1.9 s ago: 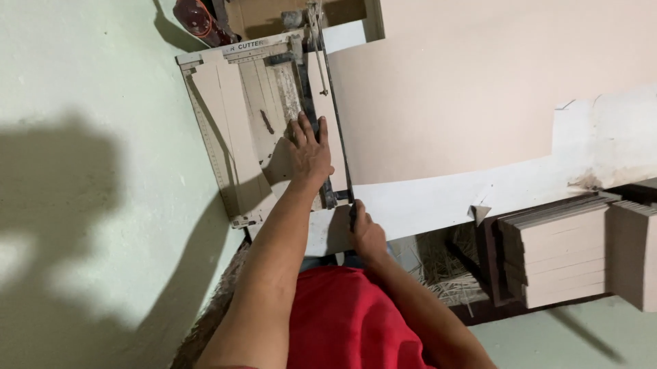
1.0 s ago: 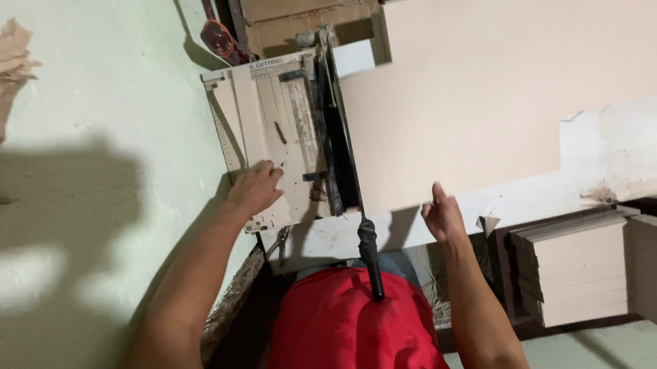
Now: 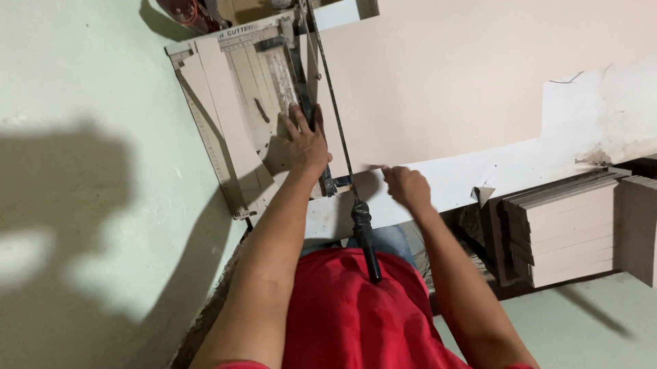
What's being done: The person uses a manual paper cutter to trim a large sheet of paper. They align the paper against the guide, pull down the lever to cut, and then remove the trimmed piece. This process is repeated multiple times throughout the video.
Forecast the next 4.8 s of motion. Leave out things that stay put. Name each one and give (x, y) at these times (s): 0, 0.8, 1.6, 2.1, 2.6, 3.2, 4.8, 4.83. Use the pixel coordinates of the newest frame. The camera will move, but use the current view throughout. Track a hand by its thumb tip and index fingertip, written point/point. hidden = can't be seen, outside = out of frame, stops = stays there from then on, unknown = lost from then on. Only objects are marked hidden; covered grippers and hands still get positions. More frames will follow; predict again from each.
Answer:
large beige paper sheet: (423, 90) (434, 86) (575, 169) (530, 112) (526, 85) (488, 92) (408, 89) (408, 89)
beige paper strip: hidden (324, 103) (232, 119) (221, 114) (226, 114) (224, 110) hidden hidden
left hand: (328, 156)/(313, 111) (341, 153)/(349, 134) (262, 177)/(262, 159) (258, 167)/(223, 142) (269, 170)/(229, 145) (280, 172)/(255, 139) (329, 160)/(314, 107) (329, 159)/(314, 107)
right hand: (381, 171)/(383, 180) (357, 226)/(370, 195) (621, 235)/(608, 234) (629, 67)/(649, 36) (479, 156)/(468, 164) (431, 162)/(437, 172) (359, 178)/(363, 182) (353, 191)/(362, 182)

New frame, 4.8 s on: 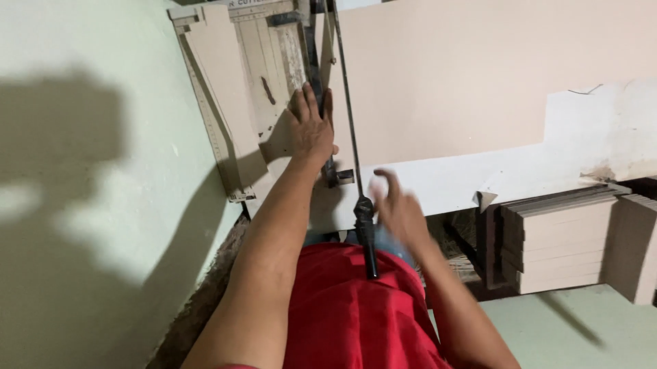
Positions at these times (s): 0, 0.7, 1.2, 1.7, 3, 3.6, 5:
large beige paper sheet: (435, 82) (435, 82) (451, 81) (438, 78) (442, 76) (423, 83) (431, 82)
beige paper strip: hidden (336, 85) (238, 91) (231, 83) hidden hidden hidden
beige paper strip: hidden hidden hidden hidden (292, 89) (235, 82) hidden
left hand: (338, 149)/(328, 92) (351, 129)/(350, 120) (272, 167)/(271, 162) (341, 143)/(326, 97) (317, 166)/(316, 170) (258, 112)/(218, 80) (335, 165)/(332, 173)
right hand: (364, 186)/(372, 176) (364, 234)/(385, 184) (446, 147)/(447, 154) (416, 148)/(412, 158) (429, 153)/(439, 157) (412, 152)/(408, 159) (415, 168)/(417, 171)

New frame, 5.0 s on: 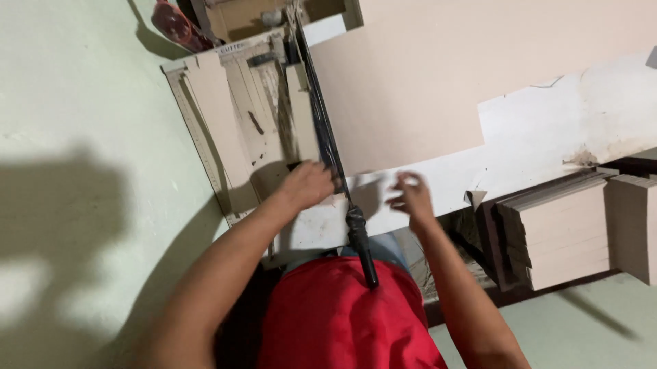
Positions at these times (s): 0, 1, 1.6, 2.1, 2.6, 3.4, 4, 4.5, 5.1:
paper cutter lever with black handle: (335, 149) (335, 149) (335, 149) (333, 139) (336, 147) (336, 147) (331, 132) (336, 147) (336, 147)
large beige paper sheet: (398, 94) (388, 108) (382, 94) (382, 94) (382, 94) (372, 96) (377, 95) (377, 95) (363, 101)
beige paper strip: (303, 118) (221, 114) hidden hidden hidden hidden hidden hidden hidden
beige paper strip: hidden hidden hidden (312, 106) (257, 120) (221, 116) hidden hidden hidden
beige paper strip: hidden hidden hidden hidden hidden hidden (312, 107) (280, 114) (215, 113)
left hand: (323, 181)/(322, 189) (330, 165)/(309, 116) (325, 165)/(309, 119) (325, 166)/(310, 117) (301, 190)/(300, 195) (328, 165)/(310, 119) (325, 167)/(310, 118) (319, 187)/(318, 190) (313, 166)/(303, 131)
right hand: (396, 174)/(400, 176) (396, 168)/(393, 179) (370, 177)/(374, 179) (349, 231)/(357, 195) (401, 164)/(413, 167) (386, 162)/(385, 174) (351, 223)/(354, 191) (392, 174)/(396, 178) (391, 162)/(391, 170)

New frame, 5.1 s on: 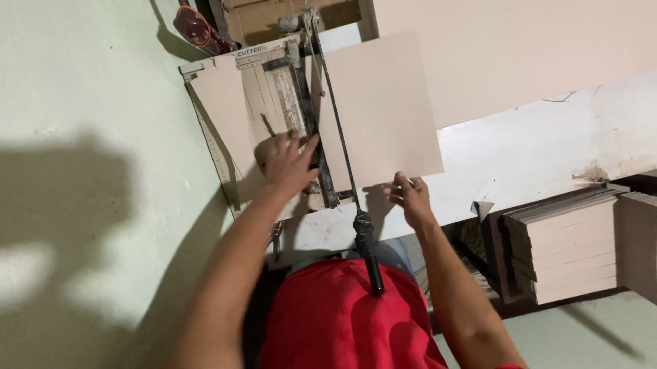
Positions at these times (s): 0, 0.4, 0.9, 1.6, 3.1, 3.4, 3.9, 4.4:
paper cutter lever with black handle: (347, 156) (347, 156) (341, 138) (344, 158) stops
large beige paper sheet: (374, 111) (374, 106) (374, 106) (383, 118) (372, 110) (371, 107) (363, 129) (355, 111)
beige paper strip: hidden hidden (324, 113) (238, 120) (239, 126) hidden hidden hidden
beige paper strip: hidden hidden hidden hidden (324, 115) (247, 124) (231, 118) (235, 118)
left hand: (323, 172)/(314, 138) (342, 179)/(319, 127) (335, 174)/(324, 127) (271, 188)/(279, 183) (351, 180)/(349, 160) (289, 192)/(291, 194) (253, 145)/(217, 120) (336, 163)/(321, 117)
right hand: (399, 171)/(398, 179) (368, 192)/(372, 192) (354, 236)/(365, 202) (416, 170)/(418, 178) (368, 222)/(374, 199) (403, 159)/(427, 137) (400, 179)/(407, 160) (392, 162)/(398, 144)

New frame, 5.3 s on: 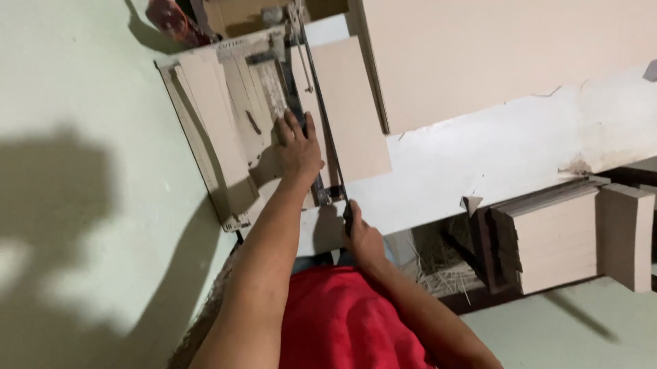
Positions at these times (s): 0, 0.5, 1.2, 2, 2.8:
paper cutter lever with black handle: (328, 136) (335, 157) (335, 157) (335, 157) (330, 143)
large beige paper sheet: (350, 110) (350, 110) (344, 132) (341, 120) (341, 120)
beige paper strip: (311, 108) (311, 112) (216, 124) (218, 123) hidden
left hand: (319, 166)/(306, 119) (321, 178)/(328, 157) (253, 193)/(249, 193) (321, 171)/(306, 129) (323, 169)/(313, 126)
right hand: (346, 232)/(352, 204) (362, 198)/(367, 186) (374, 181)/(375, 168) (352, 220)/(365, 183) (341, 241)/(352, 205)

